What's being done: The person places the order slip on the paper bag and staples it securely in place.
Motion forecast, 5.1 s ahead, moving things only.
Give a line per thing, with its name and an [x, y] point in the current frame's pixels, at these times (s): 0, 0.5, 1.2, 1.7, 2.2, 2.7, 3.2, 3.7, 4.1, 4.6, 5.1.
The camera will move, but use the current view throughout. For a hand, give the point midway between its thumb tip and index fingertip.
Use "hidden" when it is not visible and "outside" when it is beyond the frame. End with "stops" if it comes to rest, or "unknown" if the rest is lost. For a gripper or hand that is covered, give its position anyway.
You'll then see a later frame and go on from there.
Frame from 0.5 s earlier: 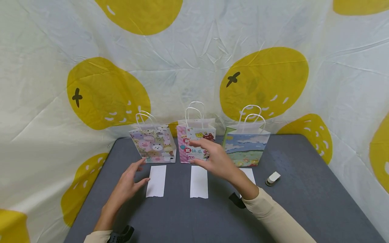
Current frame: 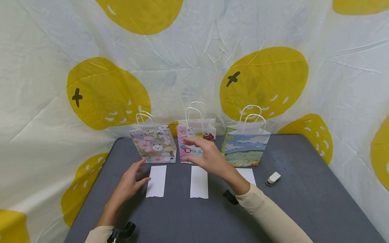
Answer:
white paper order slip: [156, 181] [156, 181] [156, 181] [156, 181] [157, 180] [157, 173] [152, 152] [151, 149] [152, 149] [153, 146] [153, 145]
left hand: [151, 170] [153, 167] [155, 168] [157, 169] [157, 169] [154, 167] [148, 150] [147, 146] [147, 146] [145, 143] [143, 136]
right hand: [187, 150] [179, 146] [169, 137] [164, 133] [165, 130] [163, 130] [160, 134] stops

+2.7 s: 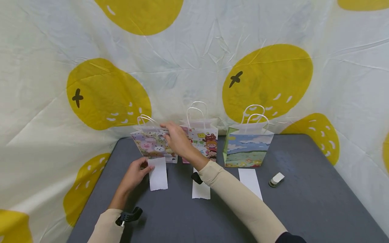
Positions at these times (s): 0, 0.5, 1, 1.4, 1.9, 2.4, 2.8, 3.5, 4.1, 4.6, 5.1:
white paper order slip: [158, 173] [153, 152] [153, 149] [153, 150] [154, 147] stops
left hand: [155, 167] [149, 150] [148, 146] [148, 146] [146, 143] [145, 136] [147, 138] [148, 137] stops
right hand: [164, 130] [162, 134] stops

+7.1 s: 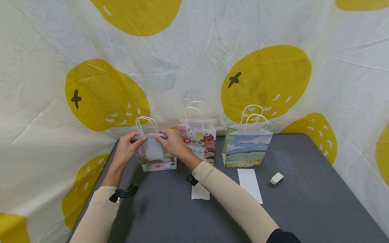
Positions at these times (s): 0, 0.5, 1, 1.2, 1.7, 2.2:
right hand: [157, 137] [158, 138] [162, 135] [165, 135] [175, 141] [193, 149]

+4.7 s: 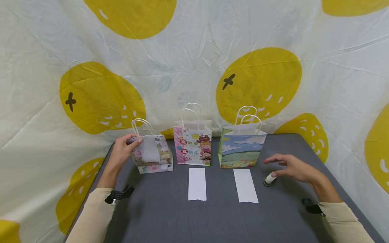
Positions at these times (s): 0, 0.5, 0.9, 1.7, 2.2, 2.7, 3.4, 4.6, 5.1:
small white stapler: [270, 179] [270, 179] [270, 179] [270, 178] [269, 177] [267, 175] [266, 173] [263, 171] [260, 170]
right hand: [272, 170] [277, 176] [278, 178] [275, 178] [275, 178] [275, 175] [274, 172] [270, 169] [267, 165]

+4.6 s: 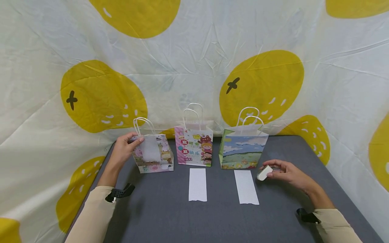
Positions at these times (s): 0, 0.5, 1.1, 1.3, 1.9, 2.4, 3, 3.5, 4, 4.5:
small white stapler: [264, 173] [262, 171] [255, 168] [252, 167] [245, 165] [236, 162] [224, 157] [215, 154] [206, 149] [196, 145]
right hand: [271, 170] [268, 167] [262, 164] [259, 163] [251, 160] [241, 157] [230, 153] [220, 149] [209, 143] [200, 140]

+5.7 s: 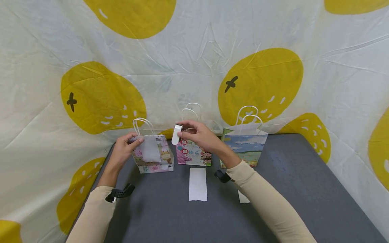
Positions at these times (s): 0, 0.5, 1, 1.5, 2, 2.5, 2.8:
small white stapler: [177, 134] [169, 130] [162, 126] [158, 124] [158, 119] [148, 123] [145, 129]
right hand: [181, 130] [173, 124] [166, 121] [162, 119] [161, 115] [152, 119] [150, 122]

